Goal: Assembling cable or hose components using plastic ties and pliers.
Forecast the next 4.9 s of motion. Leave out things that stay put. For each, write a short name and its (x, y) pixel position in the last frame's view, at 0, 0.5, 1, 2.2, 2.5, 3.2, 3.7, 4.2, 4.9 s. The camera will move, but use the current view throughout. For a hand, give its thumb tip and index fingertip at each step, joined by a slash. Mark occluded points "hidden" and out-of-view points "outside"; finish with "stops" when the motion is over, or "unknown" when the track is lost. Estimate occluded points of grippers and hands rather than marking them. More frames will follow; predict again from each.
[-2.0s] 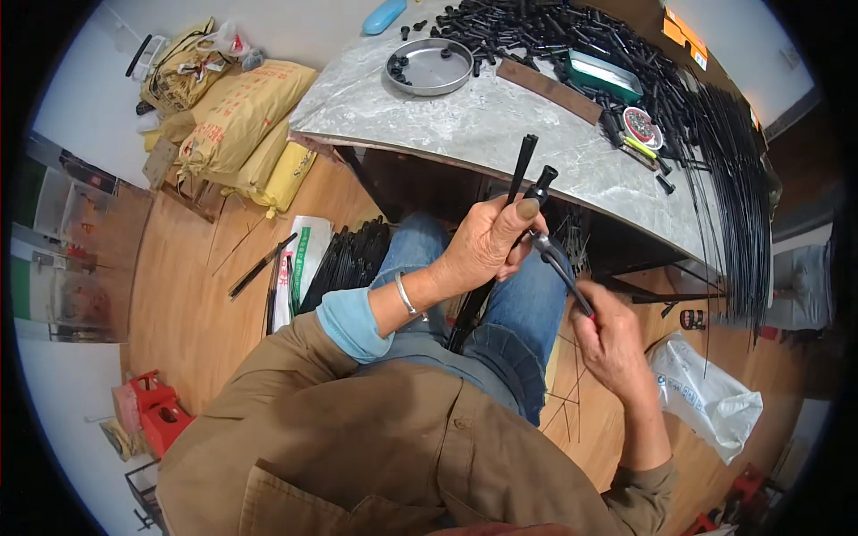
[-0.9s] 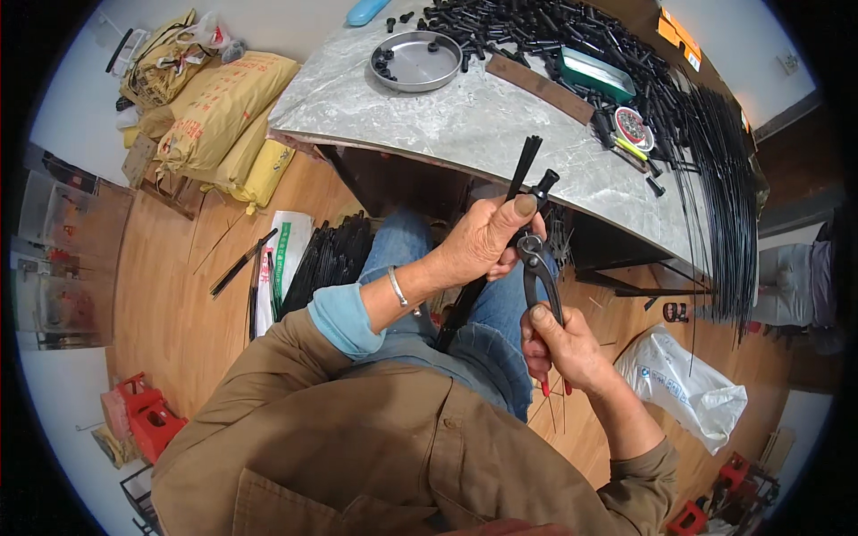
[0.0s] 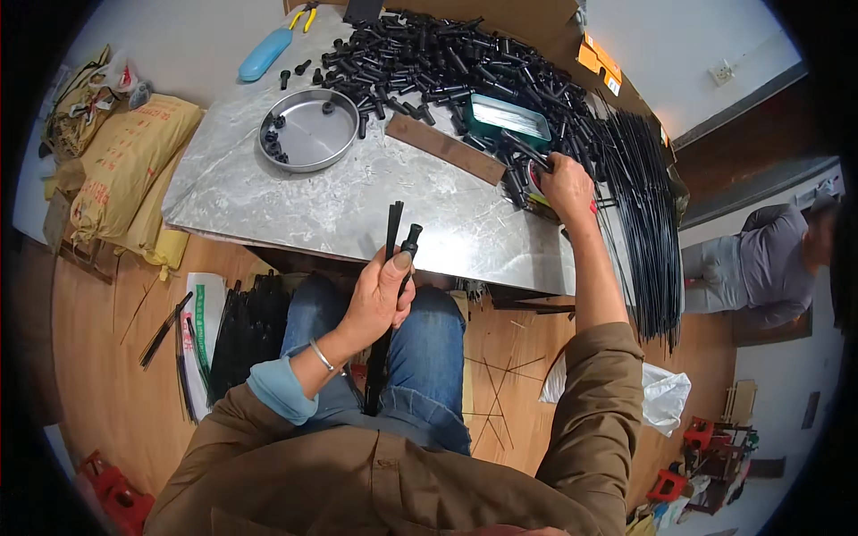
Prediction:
red-handled end-cutting pliers: (544, 163) (576, 156) (490, 341) (466, 362) (464, 360) (468, 356) (464, 355) (455, 415) (457, 403)
bundle of black umbrella ribs: (385, 308) (386, 319) (408, 361) (389, 366) (389, 363) (395, 358) (386, 356) (386, 354) (380, 354)
left hand: (404, 253)/(412, 274) (408, 265)/(421, 285) (443, 339)/(453, 309) (412, 324)/(439, 303) (413, 323)/(440, 303) (422, 322)/(443, 300) (400, 302)/(438, 314) (405, 305)/(438, 342) (395, 297)/(421, 327)
right hand: (547, 170)/(551, 163) (564, 166)/(568, 175) (492, 299)/(469, 327) (439, 330)/(428, 342) (438, 330)/(425, 336) (439, 328)/(429, 331) (444, 342)/(436, 336) (444, 413)/(433, 406) (442, 398)/(442, 392)

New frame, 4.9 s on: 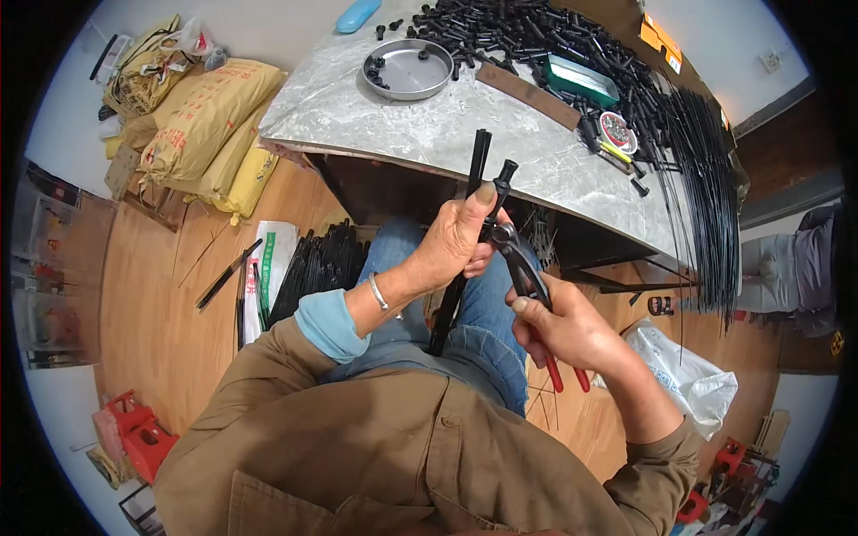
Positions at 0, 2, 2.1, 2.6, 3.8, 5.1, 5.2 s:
red-handled end-cutting pliers: (535, 300) (560, 168) stops
bundle of black umbrella ribs: (464, 249) (561, 276) (561, 280) (479, 275) (471, 286) (479, 295) (479, 295)
left hand: (485, 186)/(503, 232) (428, 211)/(467, 245) (517, 277)/(522, 298) (524, 238)/(526, 225) (498, 203)/(507, 230) (511, 215)/(515, 237) (510, 214)/(514, 237)
right hand: (518, 303)/(516, 302) (630, 282)/(609, 273) (612, 271)/(595, 272) (464, 261)/(474, 245) (564, 216)/(520, 230) (510, 248)/(513, 245) (501, 249)/(508, 247)

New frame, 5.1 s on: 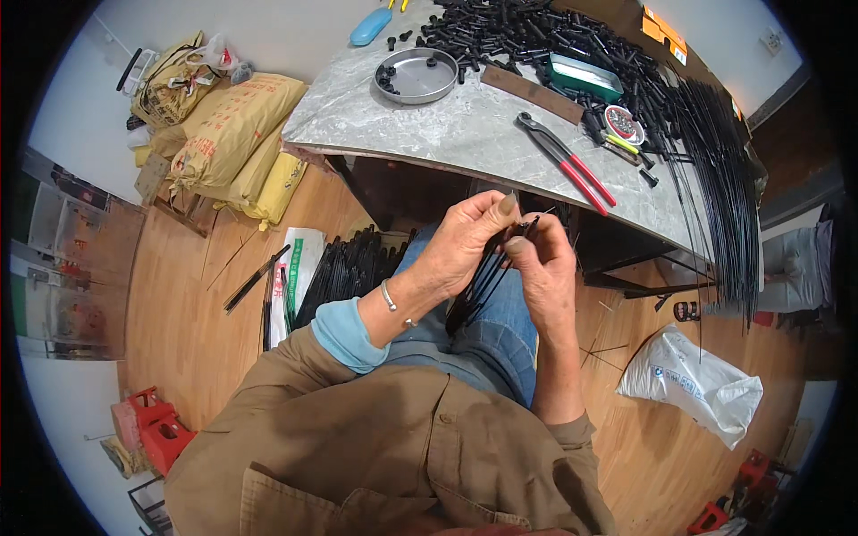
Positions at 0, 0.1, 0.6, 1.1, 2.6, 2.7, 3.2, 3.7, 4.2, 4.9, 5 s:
bundle of black umbrella ribs: (483, 279) (483, 279) (483, 273) (472, 263) (488, 241) (489, 242) (496, 254) (497, 257) (501, 260) stops
small black notched plastic cap: (432, 62) (432, 62) (432, 62) (432, 62) hidden (520, 169) (524, 188) (527, 191) (531, 195) (539, 192) (536, 190)
left hand: (510, 199)/(516, 221) (509, 199)/(515, 222) (522, 213)/(520, 227) (509, 192)/(503, 206) (522, 145)/(524, 145) (526, 165)/(530, 165) (518, 176)/(535, 184) (525, 176)/(528, 181) (529, 181)/(532, 184) (541, 200)/(544, 190) (541, 202)/(544, 186)
right hand: (512, 233)/(516, 231) (504, 234)/(512, 234) (508, 232)/(511, 238) (491, 221)/(489, 218) (505, 208)/(499, 211) (504, 209)/(498, 212) (512, 216)/(504, 216) (515, 220)/(507, 222) (517, 221)/(509, 224) (523, 216)/(519, 222) (529, 218)/(523, 224)

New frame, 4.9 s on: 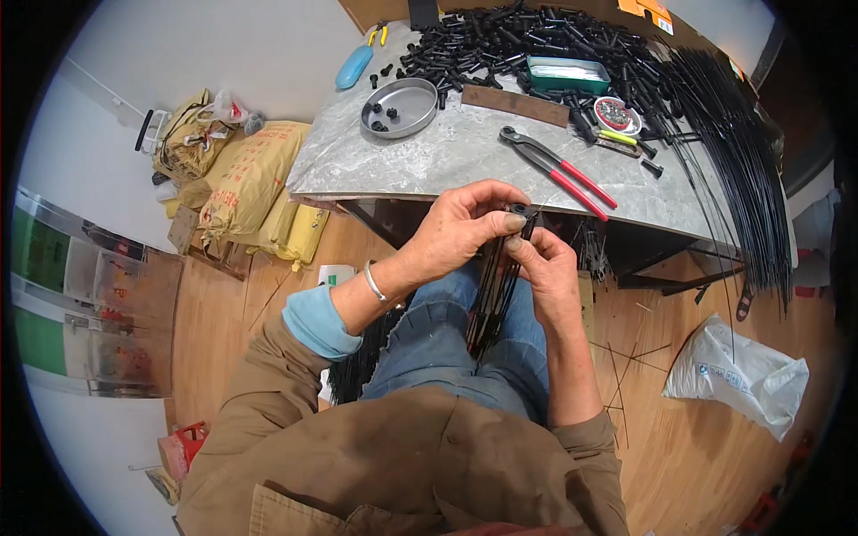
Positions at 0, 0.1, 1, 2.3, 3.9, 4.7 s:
small black notched plastic cap: (519, 212) (516, 210) (521, 216) (529, 226) (509, 221) (499, 231)
left hand: (519, 220)/(526, 207) (520, 222)/(525, 204) (514, 222)/(519, 198) (517, 217)/(534, 218) (513, 239)/(514, 225) (521, 260)/(508, 264)
right hand: (511, 237)/(510, 244) (518, 238)/(515, 245) (518, 238)/(515, 252) (511, 253)/(525, 272) (512, 256)/(516, 257) (503, 262)/(502, 269)

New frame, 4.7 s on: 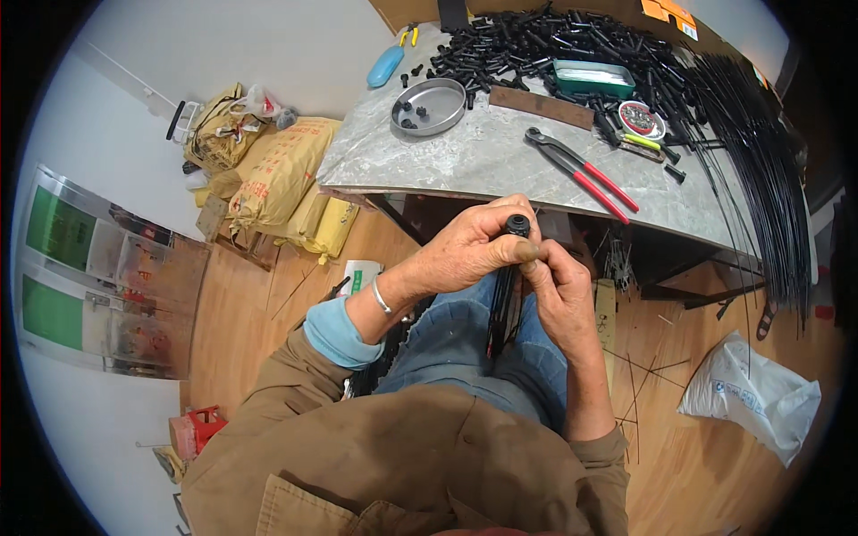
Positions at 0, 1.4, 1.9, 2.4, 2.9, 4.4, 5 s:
red-handled end-cutting pliers: (583, 172) (583, 172) (583, 172) (585, 172) (586, 225) (538, 302) (524, 289)
bundle of black umbrella ribs: (507, 292) (493, 291) (487, 269) (459, 269) (467, 267) (469, 280) (470, 277)
small black notched plastic cap: (517, 224) (517, 201) (508, 205) (471, 200) (482, 197) (491, 213) (490, 210)
left hand: (540, 256)/(528, 261) (492, 186)/(531, 233) (486, 178)/(519, 227) (443, 175)/(486, 223) (456, 169)/(508, 213) (470, 182)/(513, 229) (467, 179)/(514, 231)
right hand: (524, 260)/(523, 267) (539, 215)/(557, 209) (534, 206)/(532, 219) (584, 178)/(597, 176) (594, 234)/(609, 223) (541, 327)/(537, 332) (525, 295)/(512, 307)

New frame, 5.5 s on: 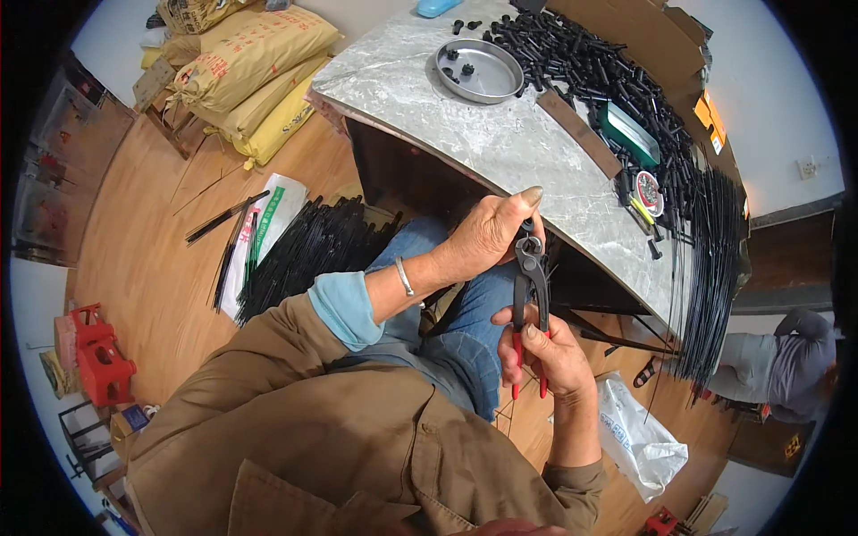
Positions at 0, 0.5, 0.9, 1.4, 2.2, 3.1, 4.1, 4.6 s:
red-handled end-cutting pliers: (531, 315) (524, 316) (510, 317) (651, 236) (654, 183) (674, 195) (581, 262) (582, 269)
bundle of black umbrella ribs: (476, 277) (475, 277) (472, 277) (471, 262) (485, 232) (494, 238) (489, 298) (490, 303)
small black notched plastic cap: (527, 225) (525, 225) (521, 223) (512, 208) (515, 197) (527, 203) (540, 238) (545, 247)
left hand: (531, 188)/(529, 251) (532, 191)/(530, 247) (531, 190)/(526, 248) (517, 172)/(525, 230) (516, 161)/(527, 217) (525, 173)/(543, 227) (536, 228)/(555, 232) (545, 240)/(556, 235)
right hand: (526, 328)/(494, 318) (525, 316)/(489, 330) (510, 308)/(490, 340) (642, 229)/(651, 220) (647, 184)/(657, 189) (661, 181)/(659, 192) (569, 242)/(548, 258) (563, 250)/(548, 257)

